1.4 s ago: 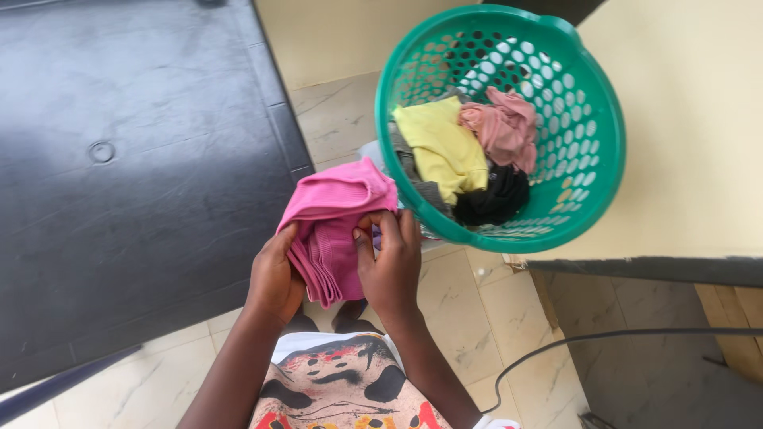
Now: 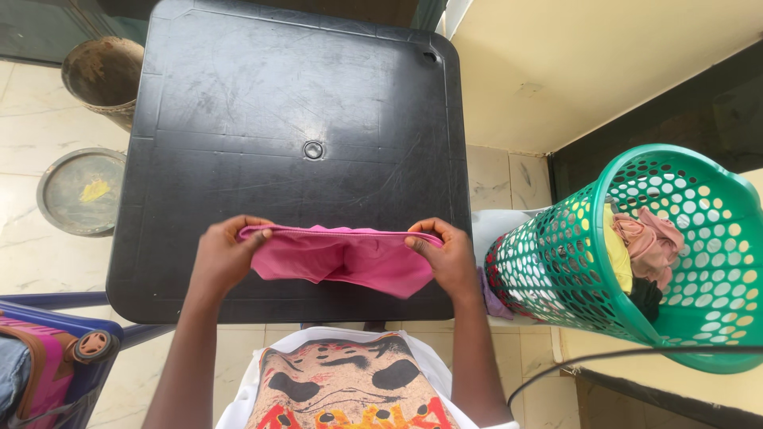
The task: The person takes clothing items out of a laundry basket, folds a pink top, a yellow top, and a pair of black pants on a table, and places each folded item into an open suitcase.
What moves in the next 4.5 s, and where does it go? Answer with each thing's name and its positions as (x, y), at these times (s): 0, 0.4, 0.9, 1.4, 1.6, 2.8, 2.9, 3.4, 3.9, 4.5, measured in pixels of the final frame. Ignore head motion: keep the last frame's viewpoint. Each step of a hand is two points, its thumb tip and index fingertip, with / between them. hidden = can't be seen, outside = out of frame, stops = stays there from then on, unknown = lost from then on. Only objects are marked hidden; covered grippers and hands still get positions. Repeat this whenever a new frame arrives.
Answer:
bright pink tank top: (342, 254) (362, 160) (367, 220) (378, 212) (380, 216) (381, 225) (382, 227) (364, 226) (356, 230) (348, 236)
left hand: (268, 229)/(269, 226) (236, 112)/(249, 106) (311, 278)/(309, 273) (346, 262)/(347, 265) (333, 261)/(340, 264) (320, 288)/(313, 291) (320, 289)/(316, 291) (327, 297)/(328, 295) (324, 295)/(329, 295) (332, 302)/(326, 300)
right hand: (408, 241)/(411, 237) (479, 151)/(475, 138) (422, 279)/(420, 267) (355, 264)/(357, 253) (366, 251)/(362, 259) (457, 265)/(458, 263) (458, 267)/(458, 263) (368, 262)/(368, 231) (324, 298)/(322, 264) (361, 202)/(377, 179)

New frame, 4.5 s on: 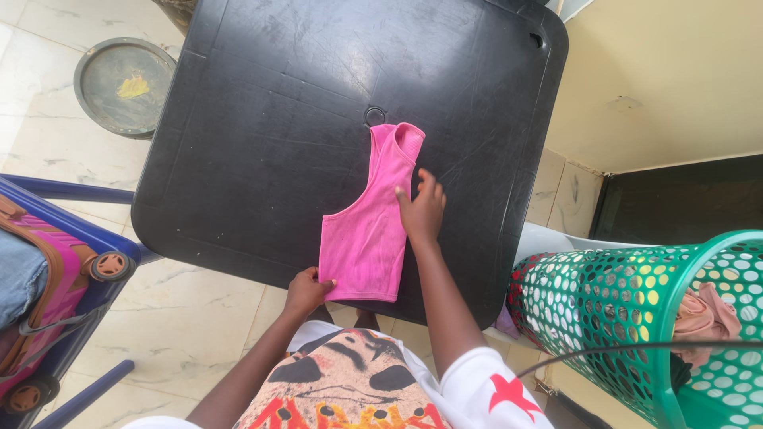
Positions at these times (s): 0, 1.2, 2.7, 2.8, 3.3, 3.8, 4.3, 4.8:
bright pink tank top: (372, 220) (373, 220) (371, 233) (368, 232) (376, 228) (381, 232) (386, 229) (384, 224)
left hand: (335, 282)/(329, 278) (336, 279)/(328, 277) (337, 275)/(329, 280) (336, 273)/(332, 276) (337, 247)/(334, 257) (348, 226)/(326, 217) (347, 215)/(348, 200) (330, 244)/(349, 235)
right hand: (397, 191)/(422, 171) (366, 148)/(392, 116) (367, 209)/(383, 175) (364, 224)/(376, 193) (341, 281)/(349, 258) (321, 273)/(354, 245) (329, 276)/(346, 247) (346, 273)/(350, 256)

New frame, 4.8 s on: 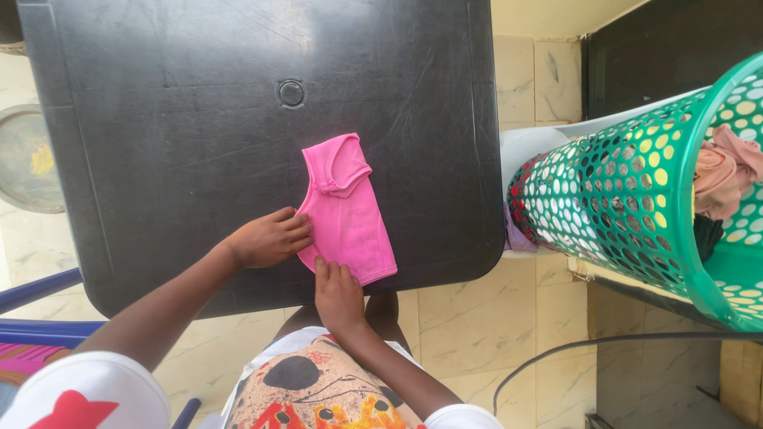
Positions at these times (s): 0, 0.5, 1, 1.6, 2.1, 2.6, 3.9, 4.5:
bright pink tank top: (345, 213) (354, 212) (348, 206) (339, 208) (327, 200) (323, 197) (326, 167) (327, 190)
left hand: (294, 255)/(310, 239) (341, 220)/(337, 209) (350, 283)/(361, 263) (343, 271)/(347, 254) (314, 234)/(311, 237) (309, 226)/(296, 229) (315, 243)/(318, 213) (311, 213)/(300, 202)
right hand: (323, 278)/(321, 259) (361, 273)/(373, 254) (363, 281)/(360, 268) (393, 268)/(380, 249) (353, 215)/(357, 213) (341, 198)/(332, 182) (344, 244)/(323, 210) (349, 205)/(353, 196)

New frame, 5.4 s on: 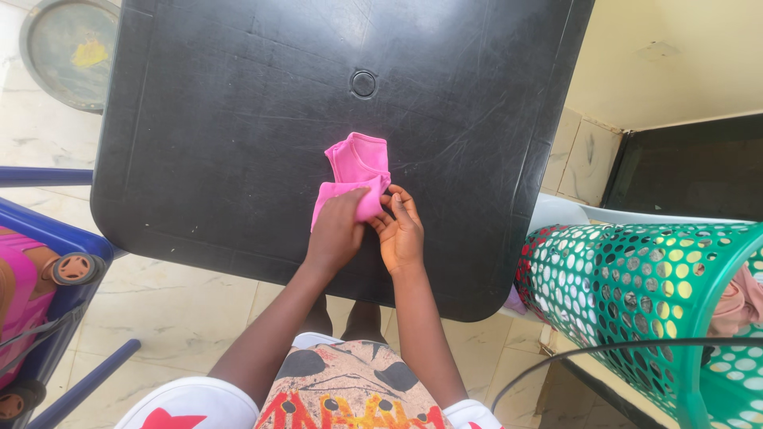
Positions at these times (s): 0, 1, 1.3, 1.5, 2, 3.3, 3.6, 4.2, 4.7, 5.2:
bright pink tank top: (354, 181) (299, 269) (245, 300) (187, 332) outside outside outside outside outside outside
left hand: (362, 220)/(365, 186) (278, 236)/(299, 234) (216, 272)/(236, 263) (148, 322)/(172, 303) outside outside outside outside outside outside
right hand: (397, 198)/(392, 190) (304, 266)/(310, 218) (245, 310)/(260, 246) (198, 343)/(214, 283) outside/(20, 397) outside outside outside outside outside

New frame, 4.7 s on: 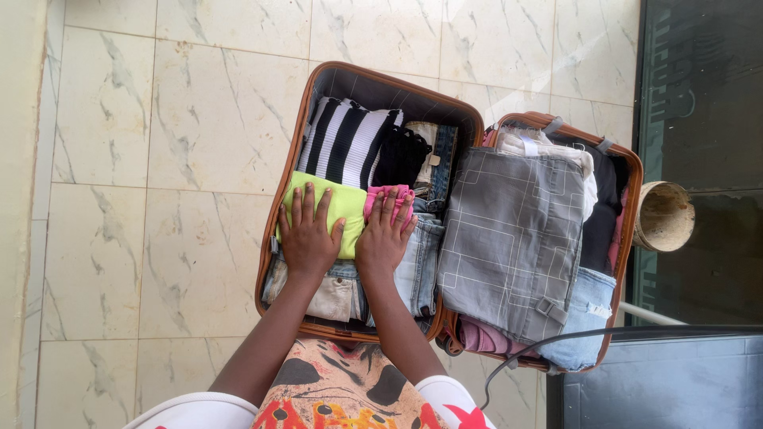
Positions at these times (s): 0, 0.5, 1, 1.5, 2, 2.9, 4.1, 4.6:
bright pink tank top: (389, 205) (390, 212) (397, 232) (397, 232) (397, 232) hidden hidden hidden
left hand: (341, 218)/(325, 188) (344, 230)/(329, 201) (363, 273)/(356, 242) (446, 328)/(453, 297) outside outside outside outside
right hand: (373, 221)/(383, 189) (369, 241)/(373, 207) (370, 273)/(378, 239) (450, 331)/(481, 306) outside outside outside outside

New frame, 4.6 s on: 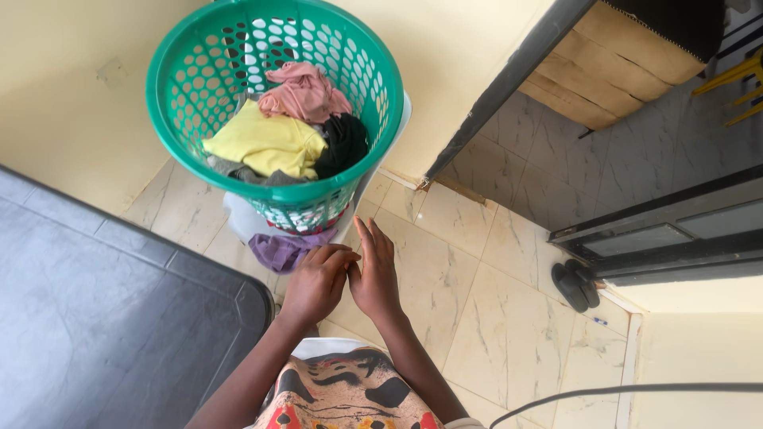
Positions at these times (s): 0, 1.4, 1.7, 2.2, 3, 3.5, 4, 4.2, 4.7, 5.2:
pale yellow top: (268, 141) (295, 102) (297, 96) (292, 95) (207, 118) (37, 348) outside outside outside outside
left hand: (345, 268)/(354, 258) (314, 153)/(296, 145) (308, 144)/(293, 132) (306, 142)/(287, 129) (181, 180)/(186, 141) outside outside outside outside (52, 415)/(53, 399)
right hand: (353, 261)/(358, 218) (339, 109)/(335, 98) (340, 105)/(336, 95) (334, 111)/(331, 93) (313, 159)/(301, 115) (96, 279)/(89, 262) outside (29, 386)/(39, 385) (41, 323)/(19, 321) outside

